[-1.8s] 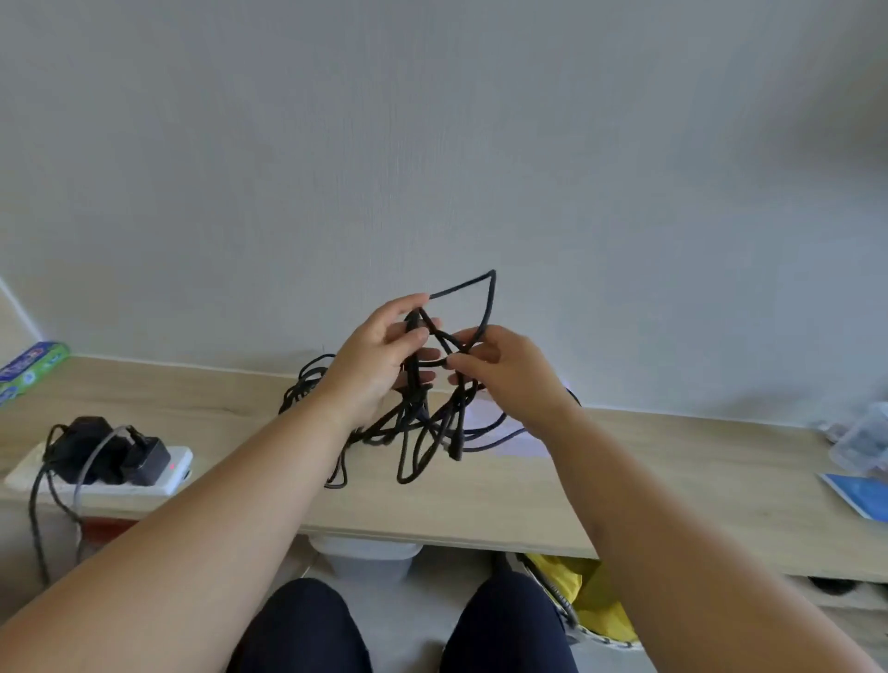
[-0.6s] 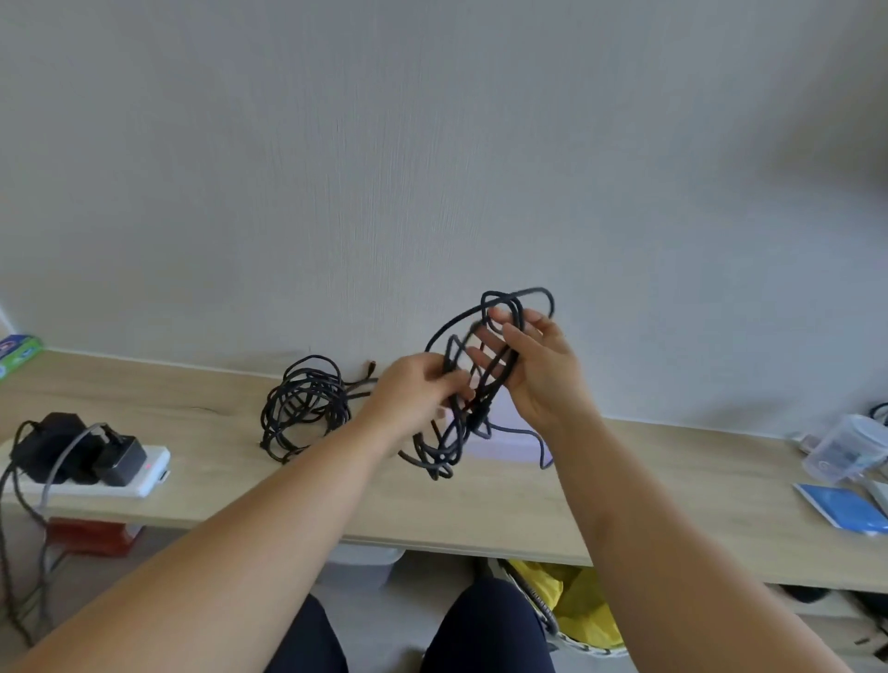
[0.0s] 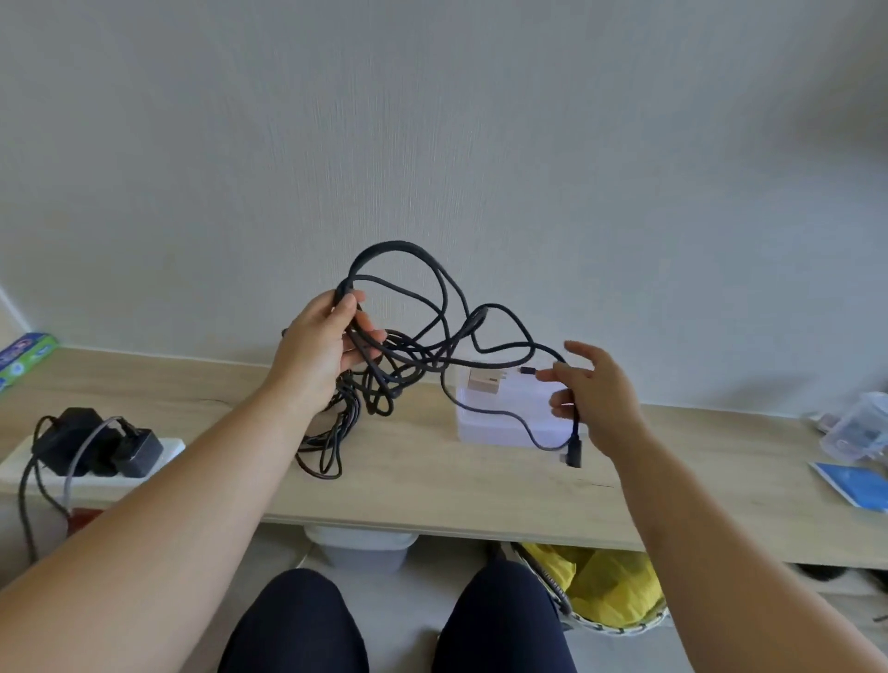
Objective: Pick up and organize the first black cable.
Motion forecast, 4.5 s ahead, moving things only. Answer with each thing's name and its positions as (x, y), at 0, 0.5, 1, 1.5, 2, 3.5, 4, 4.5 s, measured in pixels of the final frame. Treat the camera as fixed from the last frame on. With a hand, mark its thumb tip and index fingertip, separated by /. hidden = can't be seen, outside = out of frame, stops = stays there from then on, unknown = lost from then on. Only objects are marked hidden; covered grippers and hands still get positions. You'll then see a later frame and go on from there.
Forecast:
black cable: (416, 344) (433, 382) (411, 385) (413, 378) (428, 400) (408, 377) (416, 388) (396, 410)
left hand: (352, 298)/(371, 297) (392, 331)/(415, 329) (380, 294)/(400, 297) (375, 273)/(396, 274) (417, 324)/(359, 311) (353, 305)/(359, 304) (373, 315)/(380, 305) (352, 343)/(363, 340)
right hand: (556, 364)/(557, 349) (593, 301)/(581, 300) (576, 320)/(566, 314) (481, 420)/(469, 375) (486, 326)/(474, 344) (619, 351)/(606, 353) (638, 297)/(620, 311) (650, 309)/(642, 317)

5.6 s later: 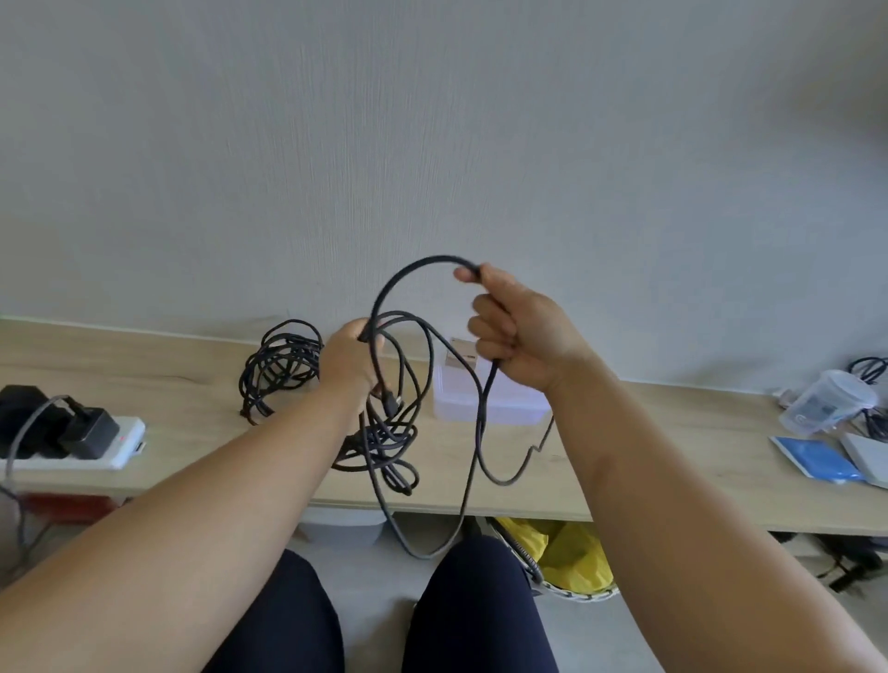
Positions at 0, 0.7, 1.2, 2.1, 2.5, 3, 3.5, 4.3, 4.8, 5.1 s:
black cable: (400, 409) (383, 348) (414, 341) (346, 364) (393, 395) (424, 418) (434, 436) (440, 433) (427, 441) (427, 449)
left hand: (373, 335)/(381, 328) (327, 246)/(331, 234) (352, 214)/(364, 199) (318, 295)/(322, 288) (410, 314)/(389, 298) (384, 353)/(400, 367) (390, 317)/(411, 331) (340, 252)/(359, 277) (426, 275)/(441, 291) (441, 293)/(426, 347)
right hand: (480, 270)/(457, 279) (515, 370)/(529, 365) (474, 368)/(516, 350) (562, 269)/(554, 272) (577, 248)/(572, 247) (552, 306)/(543, 308) (507, 325)/(531, 337) (500, 342)/(508, 334) (433, 379)/(416, 371) (441, 322)/(455, 303)

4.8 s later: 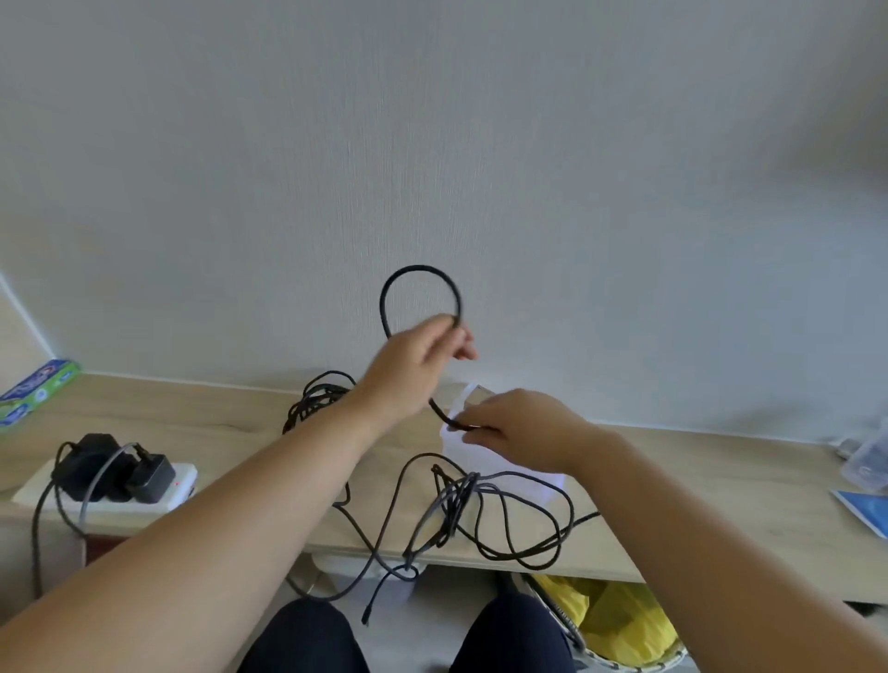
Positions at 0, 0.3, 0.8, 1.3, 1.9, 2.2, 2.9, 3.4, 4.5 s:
black cable: (458, 488) (457, 495) (432, 471) (474, 514) (454, 497) (468, 454) (494, 502) (504, 491) (503, 480)
left hand: (455, 332)/(468, 346) (468, 349)/(455, 398) (363, 230)/(354, 288) (433, 225)/(440, 275) (462, 292)/(455, 332) (454, 282)/(460, 321) (425, 311)/(410, 342) (389, 337)/(381, 359) (468, 399)/(452, 421)
right hand: (462, 428)/(446, 420) (468, 375)/(481, 357) (511, 403)/(505, 411) (457, 389)/(454, 401) (507, 384)/(513, 416) (448, 439)/(485, 414) (487, 408)/(472, 408) (497, 412)/(492, 411) (466, 421)/(454, 388)

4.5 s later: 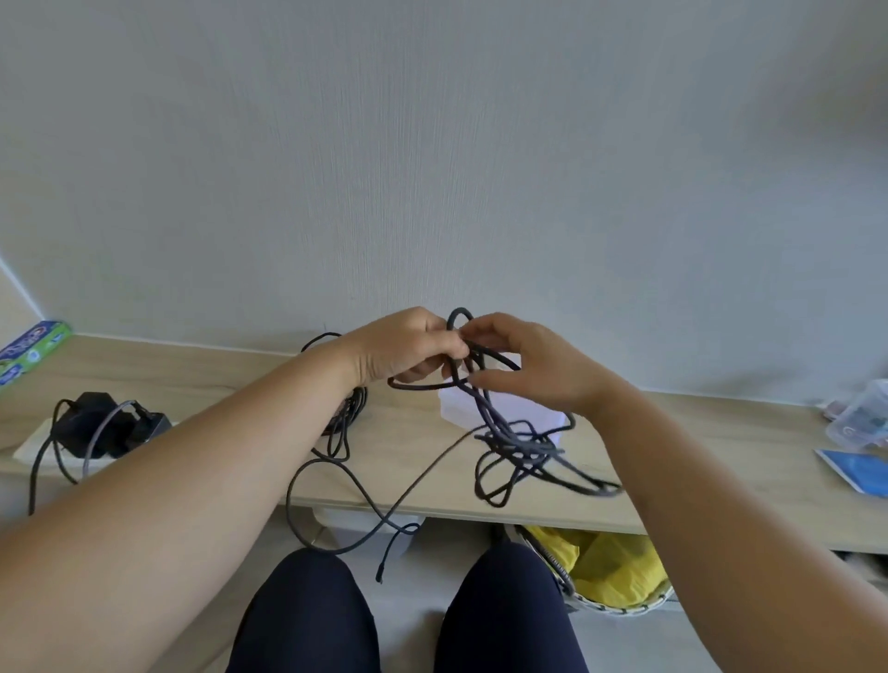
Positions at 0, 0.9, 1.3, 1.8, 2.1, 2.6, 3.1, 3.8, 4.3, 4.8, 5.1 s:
black cable: (502, 430) (485, 444) (491, 416) (496, 417) (498, 411) (476, 416) (447, 415) (448, 404) (461, 387) (475, 403) (458, 414)
left hand: (469, 351)/(453, 373) (412, 301)/(436, 320) (415, 315)/(438, 323) (416, 230)/(397, 207) (525, 309)/(482, 262) (476, 265)/(461, 295) (410, 261)/(404, 298) (417, 305)/(420, 329) (443, 261)/(436, 284) (482, 260)/(489, 324) (448, 255)/(469, 308)
right hand: (466, 374)/(454, 341) (471, 347)/(476, 355) (531, 300)/(521, 314) (506, 273)/(500, 298) (486, 296)/(481, 297) (502, 358)/(496, 331) (490, 457)/(489, 443) (491, 360)/(493, 362) (523, 283)/(526, 285) (530, 255)/(510, 266) (505, 307)/(497, 322)

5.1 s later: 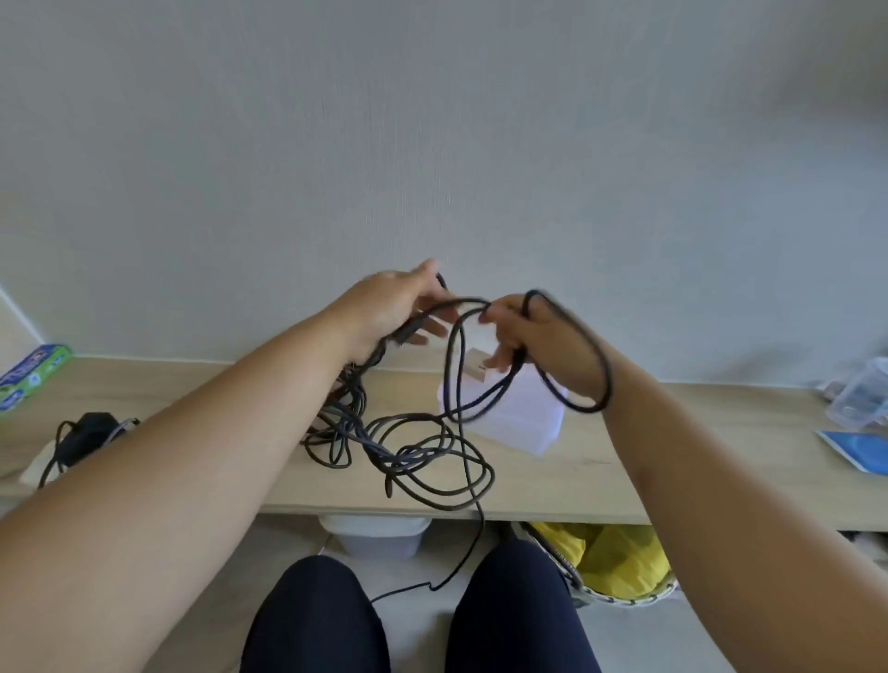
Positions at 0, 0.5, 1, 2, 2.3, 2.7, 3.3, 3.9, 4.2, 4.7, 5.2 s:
black cable: (451, 416) (491, 428) (480, 434) (423, 392) (423, 399) (448, 414) (464, 424) (471, 408) (468, 421) (438, 409) (440, 399)
left hand: (432, 260)/(457, 311) (403, 314)/(413, 309) (488, 338)/(469, 341) (392, 238)/(402, 276) (377, 279)/(381, 312) (300, 346)/(307, 367) (346, 347)/(349, 374) (395, 367)/(390, 395) (413, 382)/(421, 405) (355, 354)/(370, 357) (370, 351)/(386, 362)
right hand: (492, 309)/(485, 324) (498, 312)/(497, 327) (460, 317)/(468, 308) (444, 411)/(463, 453) (442, 434)/(440, 440) (479, 401)/(473, 407) (497, 397)/(501, 414) (489, 405)/(503, 404) (501, 394)/(496, 402) (431, 435)/(443, 406) (455, 404)/(454, 395)

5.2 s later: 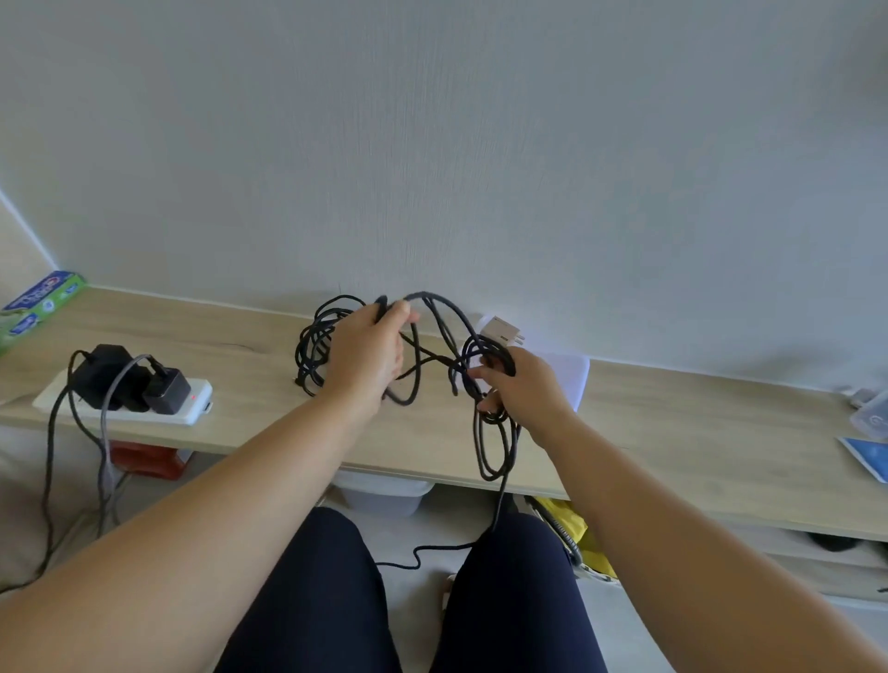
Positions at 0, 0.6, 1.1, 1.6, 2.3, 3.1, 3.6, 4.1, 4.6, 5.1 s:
black cable: (469, 364) (474, 373) (468, 374) (468, 356) (470, 335) (477, 340) (466, 333) (489, 363) (464, 328) (458, 328)
left hand: (401, 306)/(417, 319) (480, 359)/(467, 383) (488, 335)/(458, 383) (457, 324)/(450, 348) (451, 300)/(459, 338) (420, 285)/(436, 303) (406, 290)/(404, 309) (559, 252)/(552, 255) (462, 160)/(460, 189) (334, 71)/(348, 102)
right hand: (483, 370)/(482, 362) (479, 350)/(456, 356) (477, 375)/(452, 367) (460, 347)/(470, 337) (495, 331)/(498, 338) (516, 288)/(511, 298) (596, 248)/(580, 260) (522, 236)/(523, 233) (500, 317)/(500, 298) (497, 312)/(485, 336)

